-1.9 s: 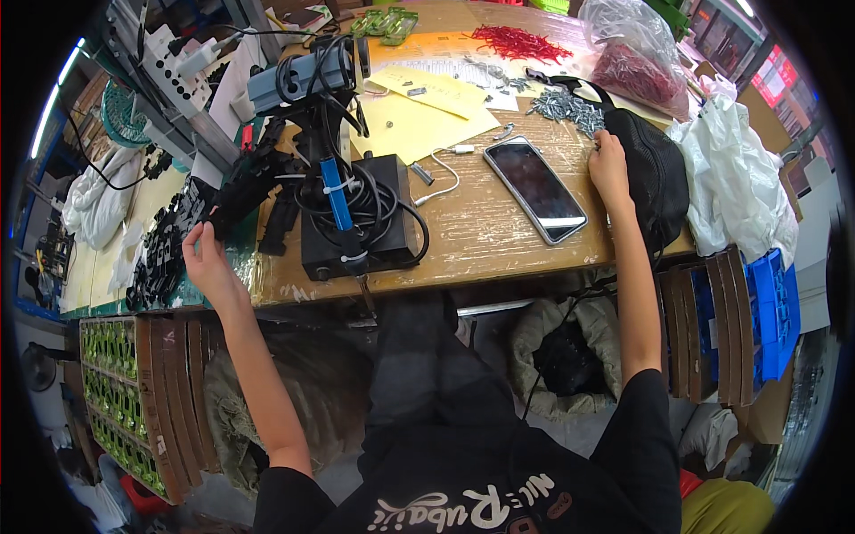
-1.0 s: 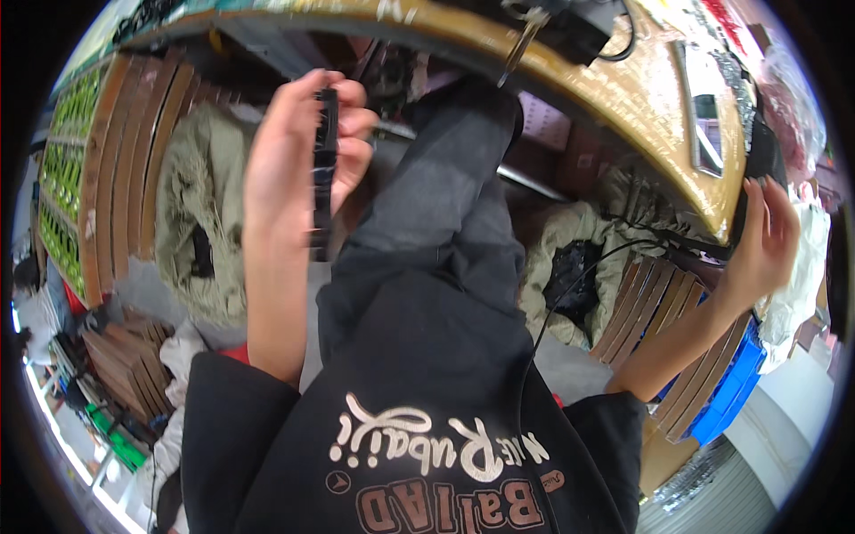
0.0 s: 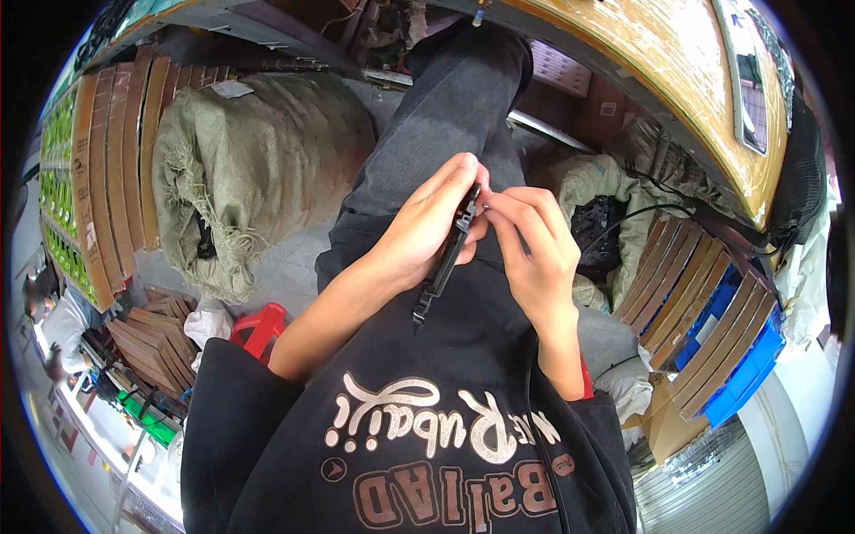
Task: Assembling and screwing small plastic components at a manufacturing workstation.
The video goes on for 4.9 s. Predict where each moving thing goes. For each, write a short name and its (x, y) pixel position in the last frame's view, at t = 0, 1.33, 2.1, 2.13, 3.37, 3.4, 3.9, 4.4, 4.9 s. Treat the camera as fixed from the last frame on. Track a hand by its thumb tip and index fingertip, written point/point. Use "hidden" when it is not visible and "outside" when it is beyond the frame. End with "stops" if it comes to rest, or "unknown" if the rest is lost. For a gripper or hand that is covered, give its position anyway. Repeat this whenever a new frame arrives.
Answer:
black plastic plate: (448, 256) (443, 274) (457, 274) (459, 276) (457, 142) (458, 141) (454, 137) (445, 124) (456, 122)
small metal clip with screw: (482, 207) (501, 237) hidden hidden (477, 28) (476, 27) (477, 22) hidden hidden
left hand: (466, 157)/(485, 192) (509, 190)/(509, 241) (513, 190)/(531, 224) (512, 195)/(529, 228) (475, 76)/(466, 59) (475, 75)/(466, 59) (474, 69)/(465, 53) (465, 60)/(457, 45) (474, 58)/(468, 45)
right hand: (499, 214)/(497, 198) (504, 241)/(517, 225) (519, 238)/(516, 225) (521, 238)/(520, 224) (492, 241)/(491, 168) (493, 241)/(492, 167) (488, 236)/(488, 163) (483, 219)/(481, 151) (492, 216)/(489, 149)

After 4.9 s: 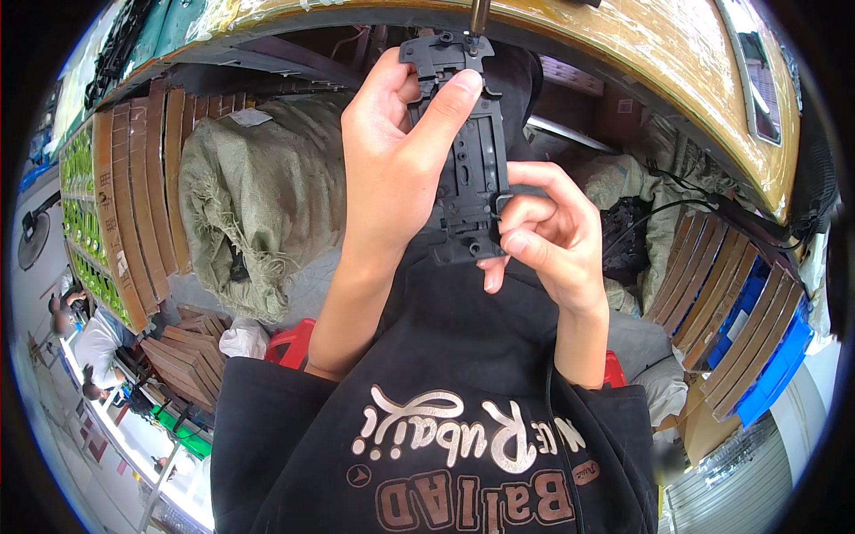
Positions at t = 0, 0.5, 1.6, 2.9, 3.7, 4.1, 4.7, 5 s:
black plastic plate: (462, 151) (696, 290) hidden hidden hidden hidden hidden hidden
black plastic plate: hidden hidden hidden hidden (174, 41) (423, 225) (565, 290) (568, 302)
left hand: (472, 85)/(466, 70) (496, 176)/(499, 168) (434, 148)/(443, 144) unknown
right hand: (505, 241)/(499, 172) (675, 320)/(680, 283) unknown

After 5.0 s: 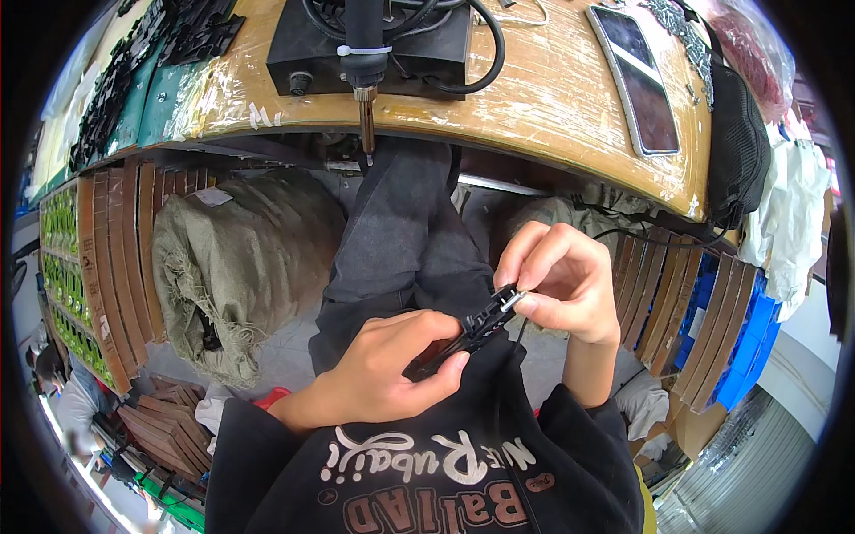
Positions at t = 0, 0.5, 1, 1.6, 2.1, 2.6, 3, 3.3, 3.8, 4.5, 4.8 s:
black plastic plate: (465, 336) (462, 337) (396, 351) (380, 249) (379, 241) (378, 237) (379, 233) (379, 233) (382, 232) (415, 264) (540, 279)
small metal clip with screw: (512, 299) (508, 294) (443, 319) (379, 170) (377, 158) (373, 154) hidden hidden hidden (420, 195) hidden
left hand: (461, 357)/(456, 337) (429, 312)/(458, 285) (409, 319)/(459, 315) (382, 209)/(372, 191) (380, 196)/(368, 175) (381, 194)/(365, 172) (381, 189)/(366, 168) (379, 186)/(364, 165) unknown
right hand: (518, 313)/(530, 291) (513, 305)/(527, 288) (458, 323)/(463, 313) (423, 296)/(411, 261) (420, 296)/(412, 254) (420, 294)/(411, 250) (416, 283)/(408, 240) (417, 283)/(408, 238) (417, 287)/(409, 240) (435, 312)/(435, 270) (517, 312)/(537, 300)

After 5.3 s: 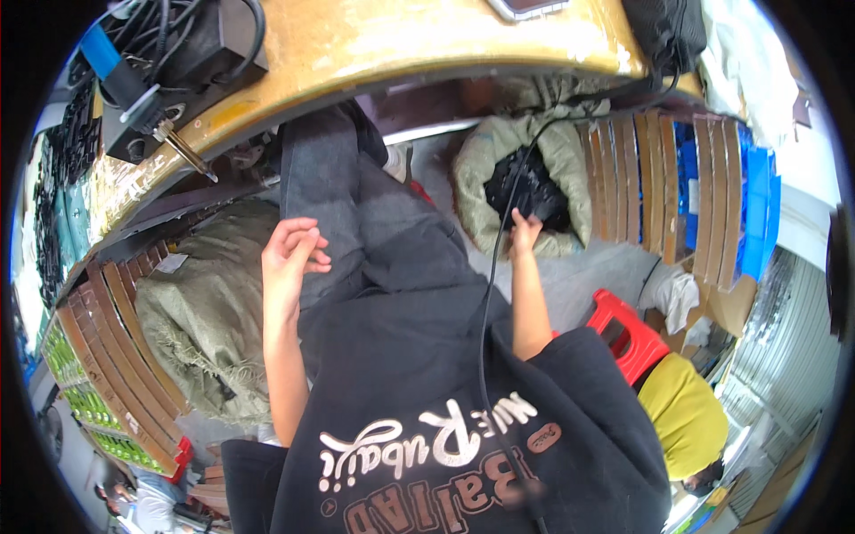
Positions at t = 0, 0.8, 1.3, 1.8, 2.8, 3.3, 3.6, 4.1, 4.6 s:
black plastic plate: hidden hidden hidden hidden (260, 266) (350, 297) (358, 295) (364, 323) (364, 298)
small metal clip with screw: hidden hidden hidden outside (468, 35) (390, 212) (379, 212) (366, 257) (365, 273)
left hand: (316, 231)/(319, 222) (259, 237)/(263, 227) (78, 211)/(64, 203) unknown
right hand: (517, 213)/(530, 214) outside outside outside (485, 39)/(473, 7) (394, 230)/(403, 188) (385, 231)/(389, 199) (383, 253)/(351, 220) (391, 261)/(337, 192)

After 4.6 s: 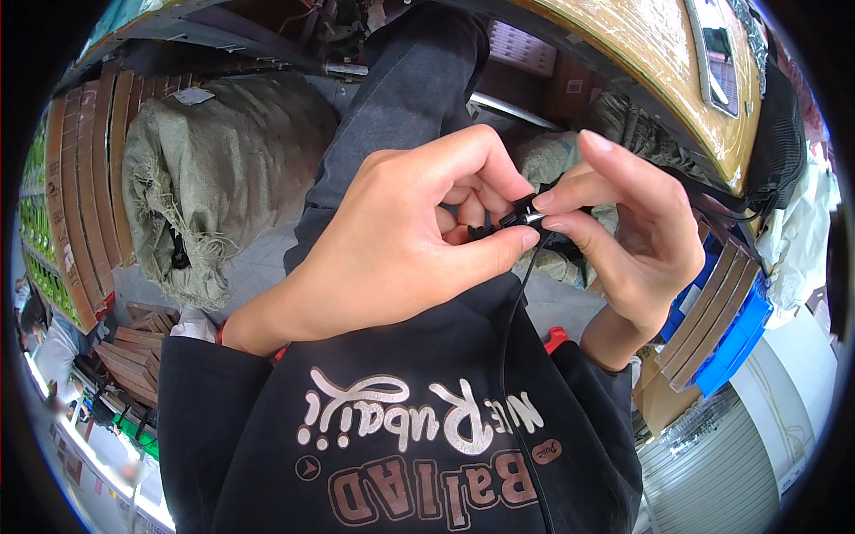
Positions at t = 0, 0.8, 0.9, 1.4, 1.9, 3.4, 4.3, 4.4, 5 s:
black plastic plate: (492, 238) (486, 238) (486, 238) (467, 279) (444, 241) (402, 122) (407, 121) (407, 121) (397, 115)
small metal clip with screw: (533, 216) (524, 221) (524, 222) (518, 211) hidden (412, 1) stops
left hand: (515, 248)/(512, 203) (516, 245)/(516, 217) (513, 244)/(514, 217) (506, 245)/(501, 204) (473, 220)/(492, 160) (406, 39)/(403, 26) (435, 86)/(404, 34) (435, 87)/(404, 34) (420, 74)/(400, 30)
right hand: (549, 218)/(588, 129) (540, 227)/(547, 154) (535, 228)/(541, 162) (539, 220)/(541, 194) (526, 216)/(529, 203) (452, 203)/(441, 109) (463, 205)/(437, 108) (463, 205)/(436, 107) (451, 193)/(430, 105)

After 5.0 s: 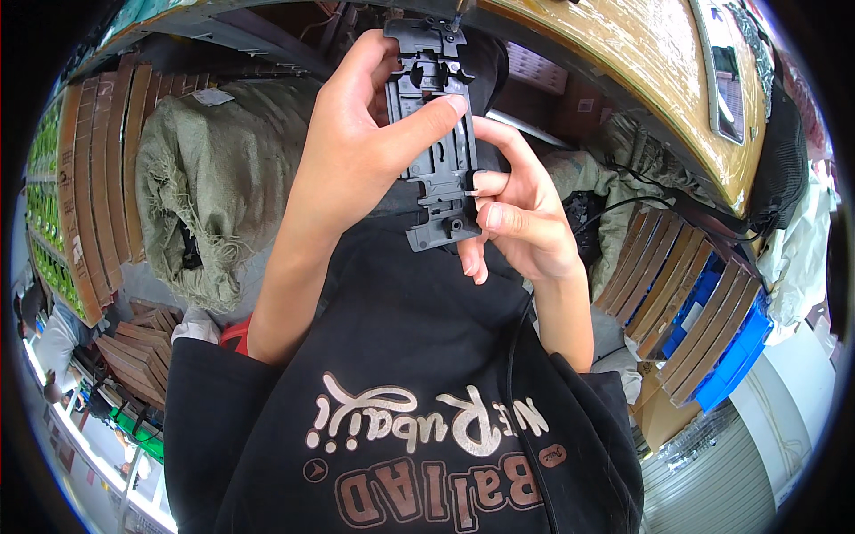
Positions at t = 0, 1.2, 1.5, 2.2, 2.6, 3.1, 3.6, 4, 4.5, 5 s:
black plastic plate: (436, 138) (436, 135) (433, 138) (596, 250) hidden hidden hidden hidden hidden hidden
left hand: (462, 101)/(442, 54) (465, 97)/(444, 51) (461, 103)/(440, 62) (403, 162)/(395, 141) (313, 122)/(312, 107) unknown
right hand: (483, 214)/(463, 128) (485, 211)/(468, 121) (483, 214)/(464, 130) (585, 260)/(592, 259) (616, 255)/(617, 247) (766, 193)/(780, 174) (756, 99)/(761, 87) (760, 115)/(759, 107) (768, 132)/(764, 124) (659, 187)/(669, 165)

